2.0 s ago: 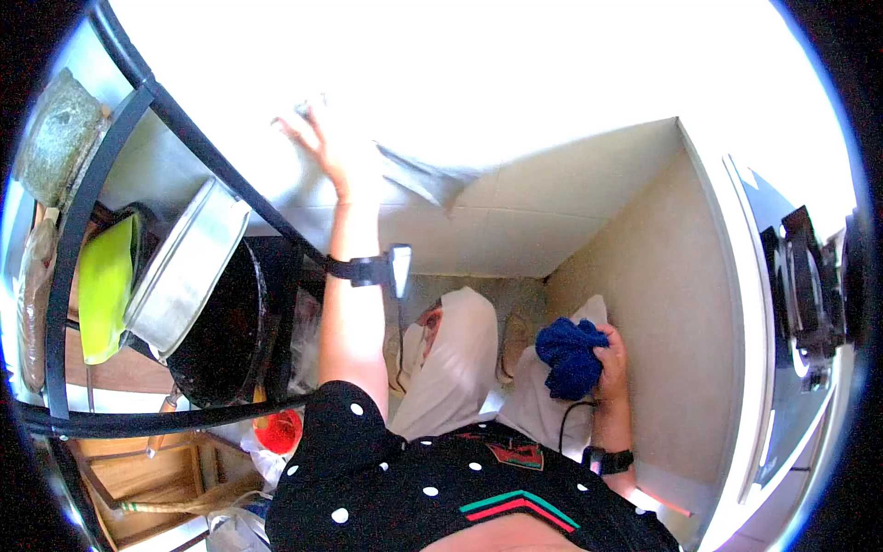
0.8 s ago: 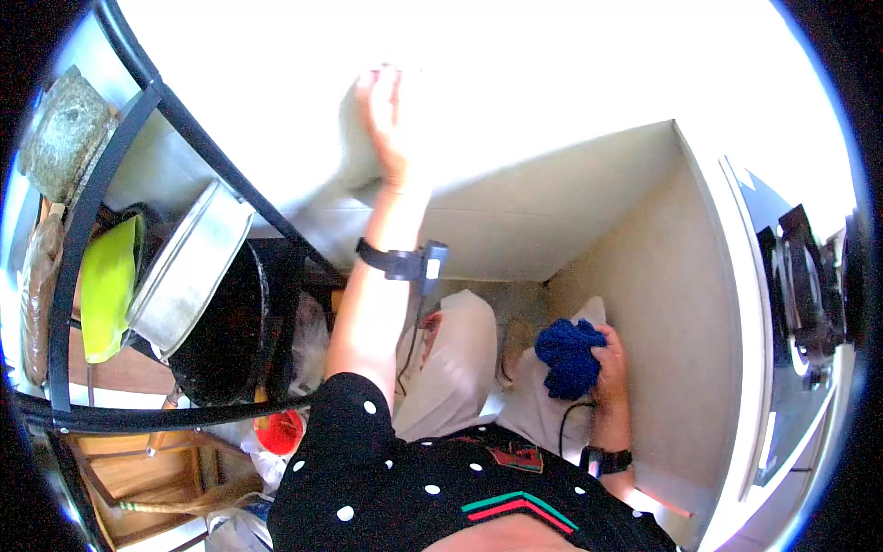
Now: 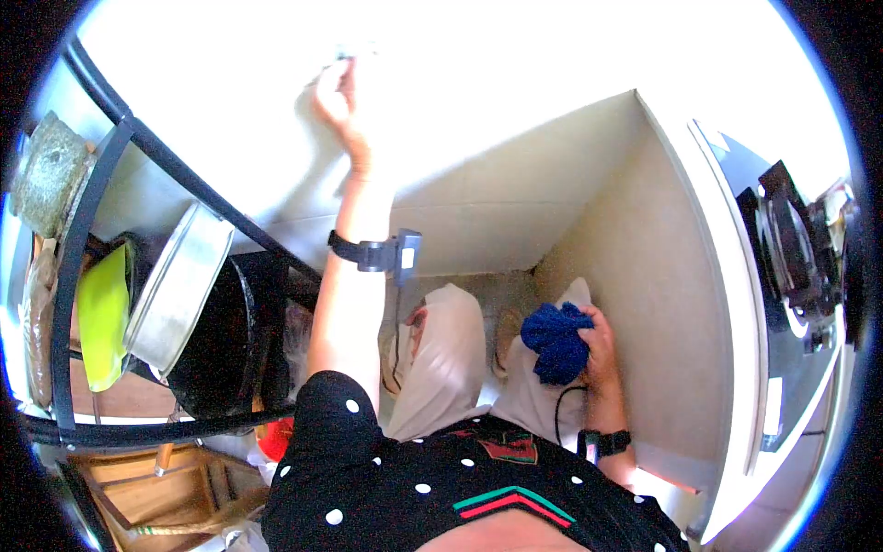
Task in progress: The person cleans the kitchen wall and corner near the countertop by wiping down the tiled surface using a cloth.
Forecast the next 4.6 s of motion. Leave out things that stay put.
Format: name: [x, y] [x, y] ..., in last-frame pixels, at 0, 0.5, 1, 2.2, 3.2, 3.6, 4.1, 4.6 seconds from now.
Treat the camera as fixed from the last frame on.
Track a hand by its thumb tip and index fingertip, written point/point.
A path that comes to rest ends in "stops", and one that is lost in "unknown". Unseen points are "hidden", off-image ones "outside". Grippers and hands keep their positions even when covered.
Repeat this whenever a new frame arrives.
light gray cloth: [350, 72] [414, 222] [499, 80] [511, 112] [507, 81] [482, 200] [553, 139] [443, 186]
left hand: [382, 76]/[361, 65] [420, 226]/[438, 210] [513, 98]/[521, 85] [506, 124]/[524, 110] [504, 105]/[522, 81] [486, 196]/[505, 183] [562, 148]/[582, 132] [451, 192]/[467, 177]

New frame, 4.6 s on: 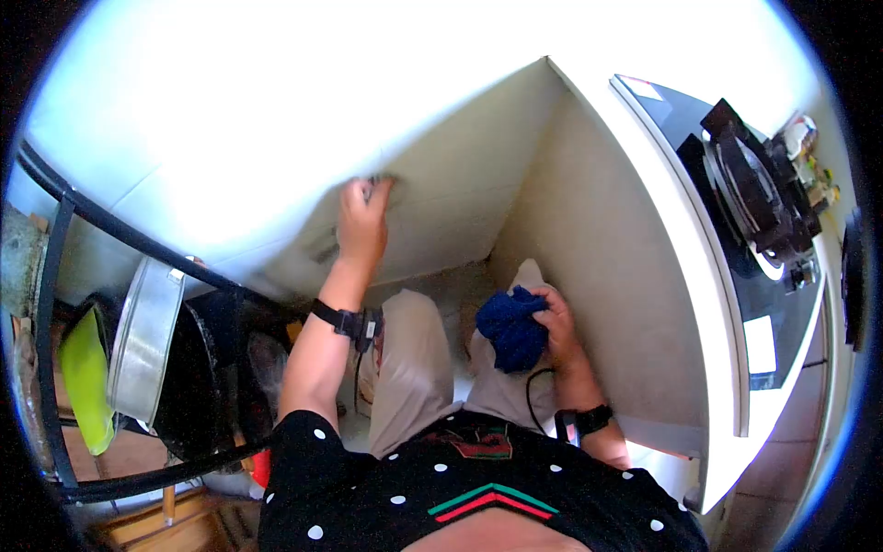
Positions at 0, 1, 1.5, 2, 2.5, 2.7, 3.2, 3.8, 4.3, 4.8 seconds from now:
light gray cloth: [367, 196] [350, 277] [413, 395] [409, 351] [362, 183] [289, 113] [355, 239] [353, 183] [312, 182] [297, 235]
dark blue cloth: [512, 327] [493, 339] [442, 374] [374, 322] [382, 310] [415, 381] [381, 322] [395, 320] [395, 316] [383, 318]
left hand: [376, 199]/[388, 182] [324, 257]/[341, 249] [402, 385]/[418, 357] [402, 347]/[399, 326] [412, 341]/[402, 340] [433, 374]/[421, 371] [422, 352]/[422, 339] [416, 352]/[420, 344] [424, 342]/[424, 337] [414, 341]/[421, 333]
right hand: [534, 315]/[527, 295] [495, 322]/[490, 305] [429, 364]/[421, 343] [414, 351]/[398, 349] [374, 197]/[380, 173] [321, 117]/[299, 89] [366, 245]/[353, 242] [378, 186]/[364, 177] [345, 177]/[323, 167] [317, 241]/[300, 235]

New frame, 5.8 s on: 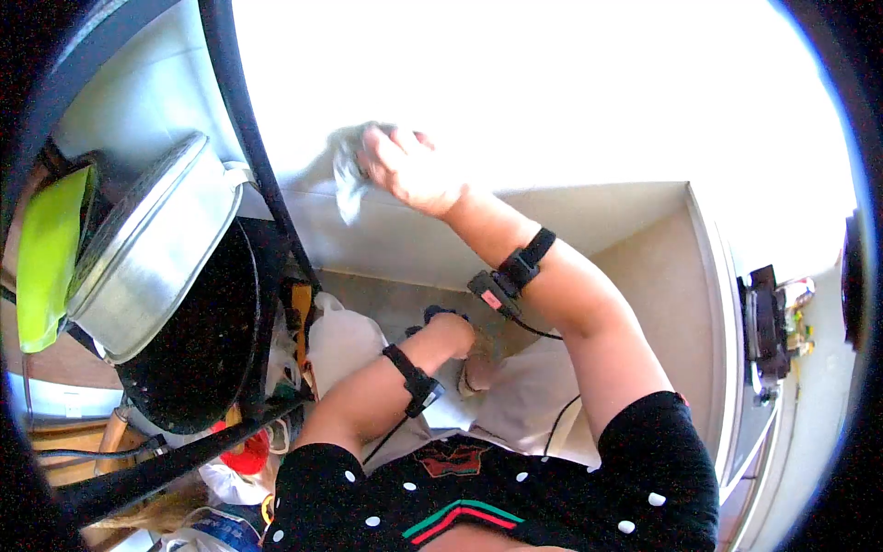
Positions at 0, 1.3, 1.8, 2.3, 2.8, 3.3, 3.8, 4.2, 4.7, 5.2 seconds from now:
light gray cloth: [356, 163] [425, 132] [350, 114] [282, 103] outside [359, 27] [292, 139] outside hidden hidden
right hand: [388, 170]/[369, 153] [463, 147]/[430, 133] unknown

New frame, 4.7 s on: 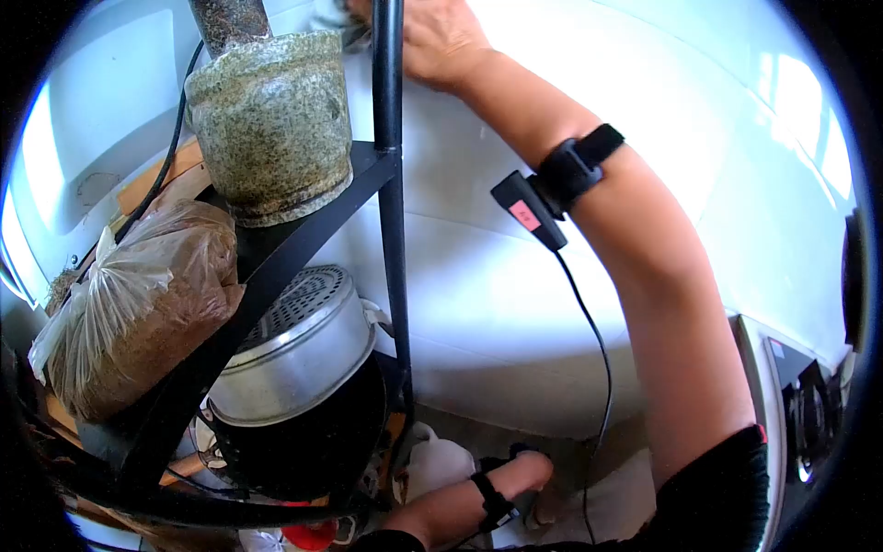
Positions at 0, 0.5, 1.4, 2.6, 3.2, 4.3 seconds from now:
light gray cloth: [338, 17] [346, 50] outside outside [843, 231] hidden
dark blue cloth: [524, 448] [527, 452] hidden hidden [535, 473] [540, 466]
right hand: [373, 31]/outside [351, 109]/[346, 103] outside [587, 4]/outside [831, 223]/[842, 221] unknown

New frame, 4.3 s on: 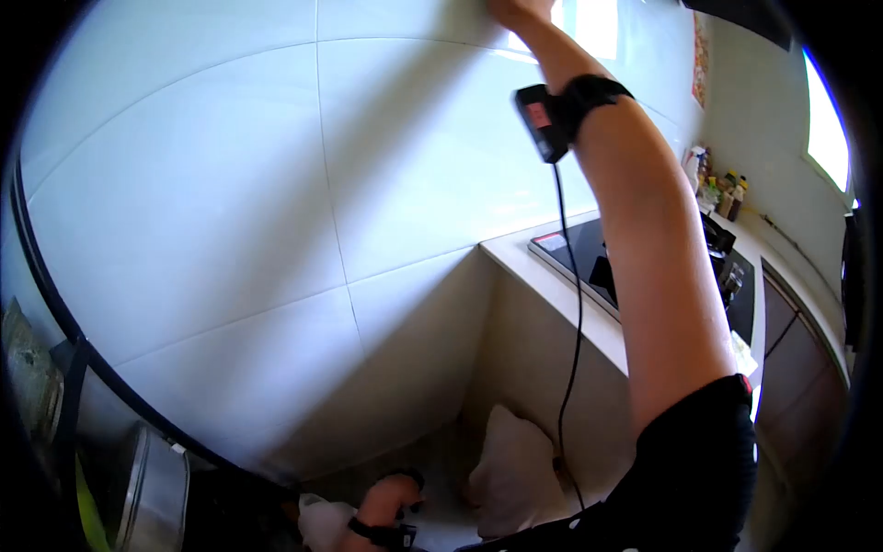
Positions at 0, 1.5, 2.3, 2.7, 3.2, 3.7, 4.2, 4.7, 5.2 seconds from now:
light gray cloth: hidden hidden [547, 5] [254, 225] [596, 87] [480, 101] [508, 63] [619, 99] [573, 166]
right hand: outside outside outside/[535, 9] [291, 246]/[236, 216] [578, 91]/[599, 90] [435, 142]/[461, 118] [489, 81]/[501, 51] [602, 91]/[605, 98] [572, 146]/[568, 157]

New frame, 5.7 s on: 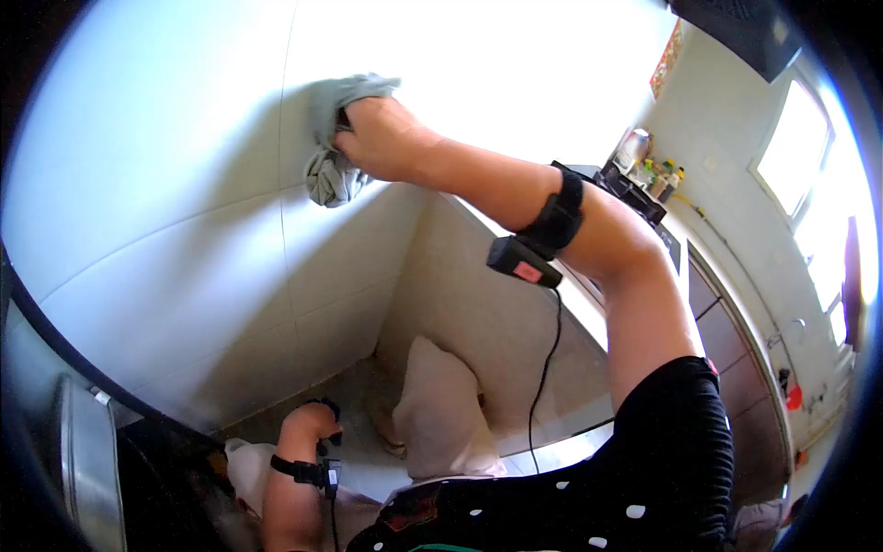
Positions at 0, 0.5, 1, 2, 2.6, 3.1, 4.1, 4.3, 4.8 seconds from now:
light gray cloth: [339, 135] [514, 12] [353, 46] [478, 122] [515, 79] [486, 123] [533, 130] [516, 137] [458, 117]
dark blue cloth: [327, 413] [320, 408] [319, 405] [318, 402] [327, 402] [327, 398] [322, 395] [323, 394] [316, 404]
right hand: [357, 135]/[364, 130] [501, 17]/[516, 3] [336, 57]/[355, 13] [434, 121]/[461, 123] [471, 92]/[489, 84] [470, 134]/[477, 129] [518, 135]/[519, 134] [512, 134]/[515, 139] [455, 126]/[461, 108]

